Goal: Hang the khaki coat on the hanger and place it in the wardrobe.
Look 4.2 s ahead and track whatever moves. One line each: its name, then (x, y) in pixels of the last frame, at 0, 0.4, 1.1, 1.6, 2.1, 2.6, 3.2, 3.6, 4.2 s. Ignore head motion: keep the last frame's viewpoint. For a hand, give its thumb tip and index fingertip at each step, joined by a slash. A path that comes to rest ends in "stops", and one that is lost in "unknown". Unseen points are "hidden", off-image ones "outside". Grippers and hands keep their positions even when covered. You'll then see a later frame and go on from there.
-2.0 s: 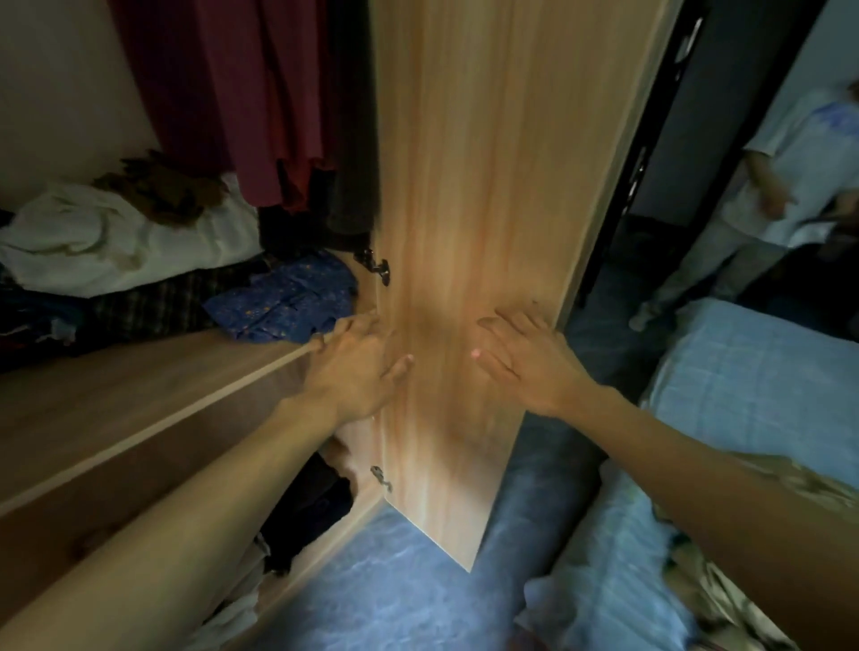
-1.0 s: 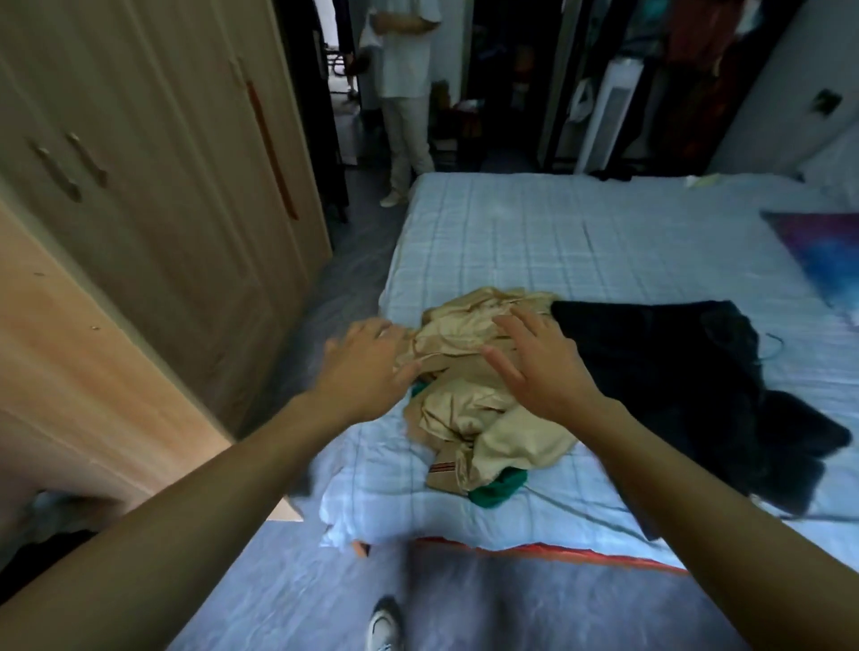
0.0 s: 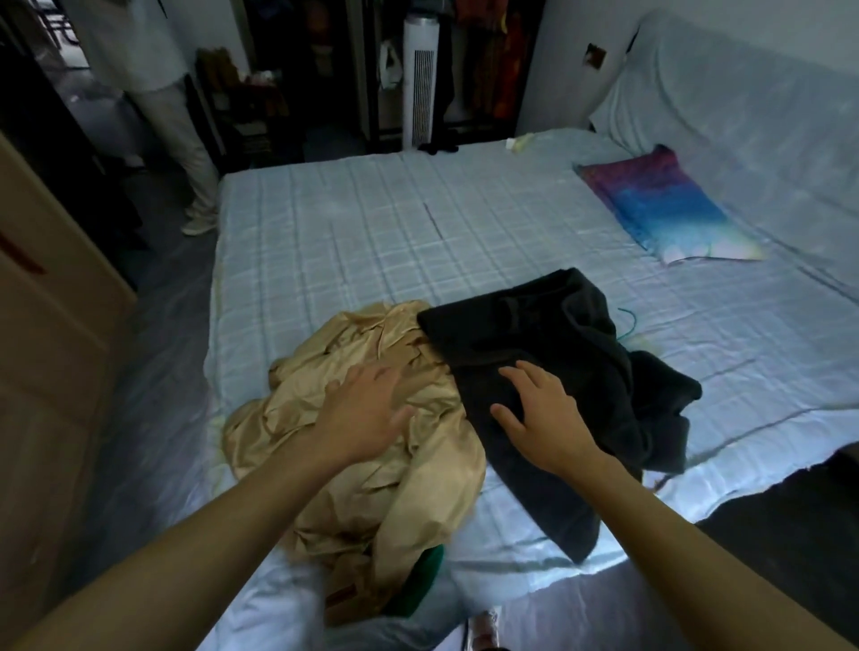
khaki coat: (369, 463) (369, 463) (369, 463) (369, 463) (369, 463) (380, 403) (335, 408) (340, 421) (341, 402)
pink hanger: hidden hidden hidden hidden hidden (412, 350) (341, 284) (344, 297) (346, 282)
left hand: (415, 402)/(402, 369) (419, 359)/(402, 340) (392, 309)/(385, 298) (410, 298)/(411, 295) (424, 319)/(430, 314) (394, 316)/(397, 315) (285, 307)/(281, 313) (308, 322)/(310, 315) (306, 295)/(305, 305)
right hand: (494, 404)/(505, 364) (480, 340)/(481, 313) (426, 302)/(428, 286) (425, 300)/(427, 291) (426, 314)/(435, 315) (425, 306)/(435, 303) (378, 324)/(382, 323) (376, 347)/(376, 332) (380, 315)/(376, 321)

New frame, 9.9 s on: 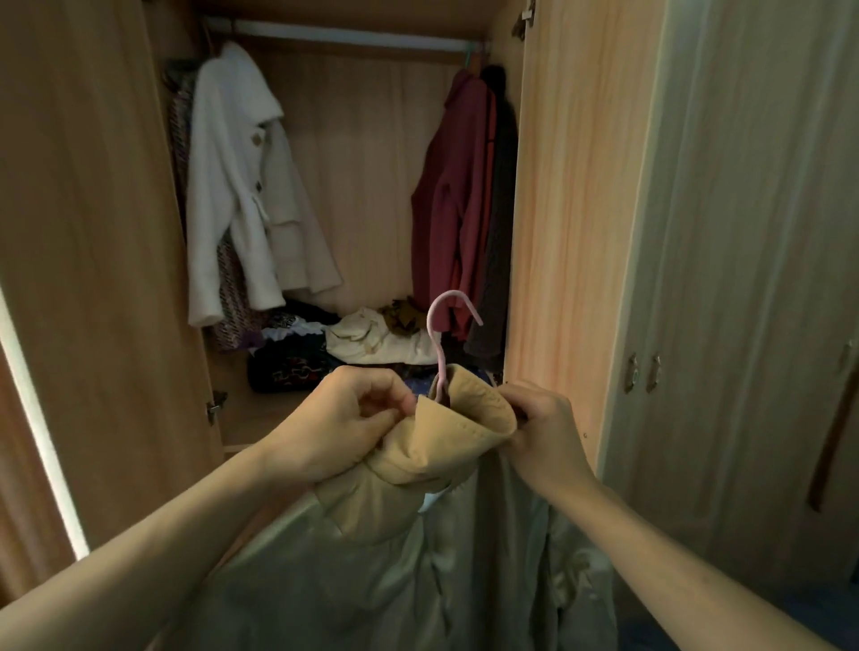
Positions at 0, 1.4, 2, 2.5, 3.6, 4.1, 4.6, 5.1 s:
khaki coat: (416, 537) (403, 452) (276, 384) (342, 329) (297, 211) (302, 189) (276, 157) (255, 127)
pink hanger: (442, 365) (423, 276) (300, 229) (355, 194) (305, 128) (313, 113) (287, 82) (264, 44)
left hand: (397, 412)/(415, 415) (326, 326)/(336, 316) (241, 298)/(245, 282) (288, 241)/(292, 236) (254, 156)/(261, 149) (265, 129)/(267, 119) (249, 102)/(250, 93) (237, 64)/(238, 59)
right hand: (486, 413)/(478, 412) (473, 350)/(480, 323) (379, 292)/(376, 284) (398, 246)/(398, 241) (341, 169)/(341, 165) (326, 142)/(326, 139) (299, 107)/(298, 106) (279, 68)/(277, 65)

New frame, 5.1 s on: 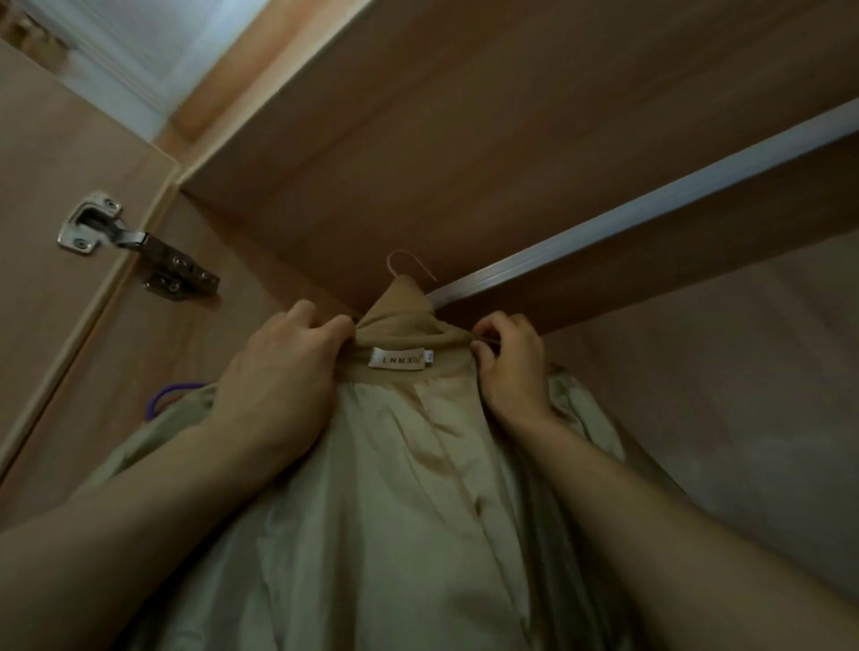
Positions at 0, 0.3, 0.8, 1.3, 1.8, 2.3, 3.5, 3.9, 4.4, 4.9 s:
khaki coat: (389, 497) (407, 495) (406, 620) outside outside stops
pink hanger: (395, 273) (414, 303) (423, 328) (423, 328) hidden hidden hidden hidden hidden hidden
left hand: (343, 346)/(352, 337) (385, 366)/(386, 358) (408, 531)/(389, 424) (366, 602)/(364, 470) outside outside unknown
right hand: (479, 342)/(473, 337) (483, 366)/(478, 362) (487, 471)/(512, 423) (467, 579)/(504, 524) outside outside unknown

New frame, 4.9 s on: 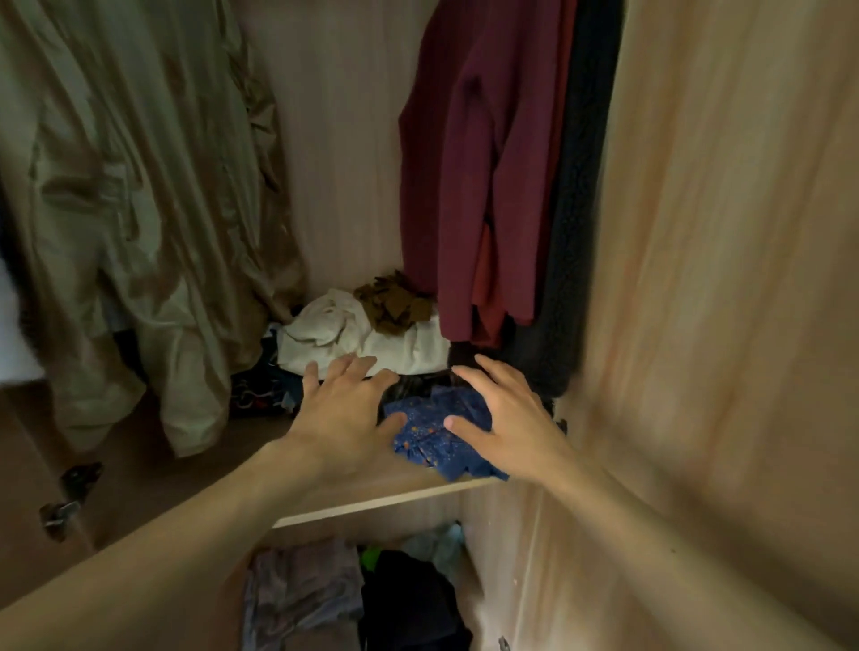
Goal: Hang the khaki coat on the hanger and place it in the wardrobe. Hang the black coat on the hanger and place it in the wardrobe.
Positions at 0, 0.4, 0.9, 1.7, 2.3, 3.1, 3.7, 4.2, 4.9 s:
left hand: (405, 409)/(396, 368) (529, 498)/(534, 451) outside unknown
right hand: (447, 416)/(456, 361) (589, 528)/(615, 458) unknown

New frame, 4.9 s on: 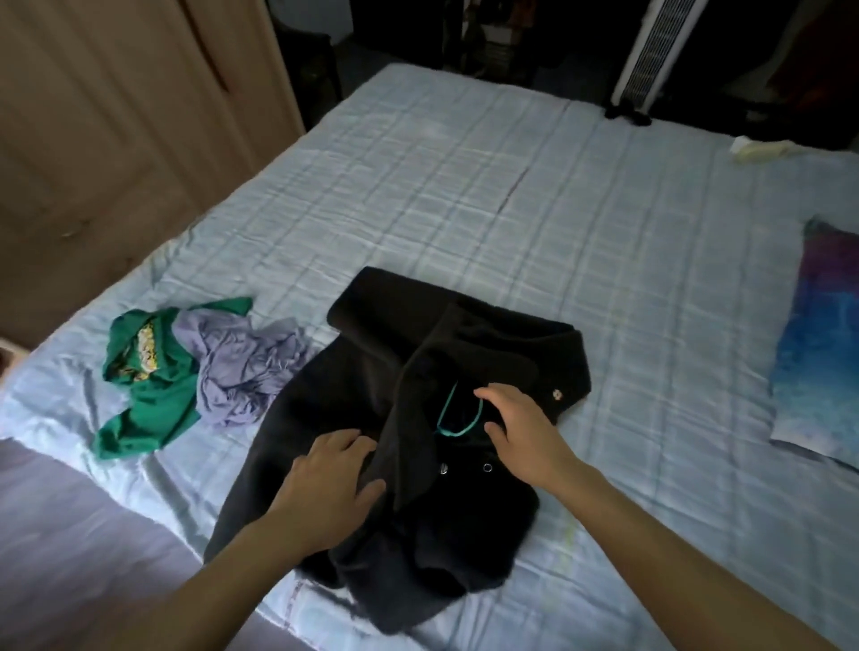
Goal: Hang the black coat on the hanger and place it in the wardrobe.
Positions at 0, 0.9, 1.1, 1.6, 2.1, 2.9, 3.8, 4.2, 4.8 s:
black coat: (409, 450) (409, 450) (409, 450) (409, 450) (399, 444) (404, 444) (294, 252) (114, 13) (345, 289)
teal hanger: (456, 423) (442, 408) (442, 409) (433, 409) (427, 379) (387, 346) outside hidden outside
left hand: (385, 478)/(377, 437) (423, 467)/(408, 422) (415, 445)/(410, 422) (422, 455)/(399, 417) (398, 448)/(399, 401) (376, 423)/(379, 377) (122, 90)/outside unknown
right hand: (486, 424)/(477, 388) (447, 414)/(445, 408) (451, 414)/(448, 407) (446, 412)/(443, 405) (437, 388)/(433, 346) (454, 342)/(453, 332) outside unknown

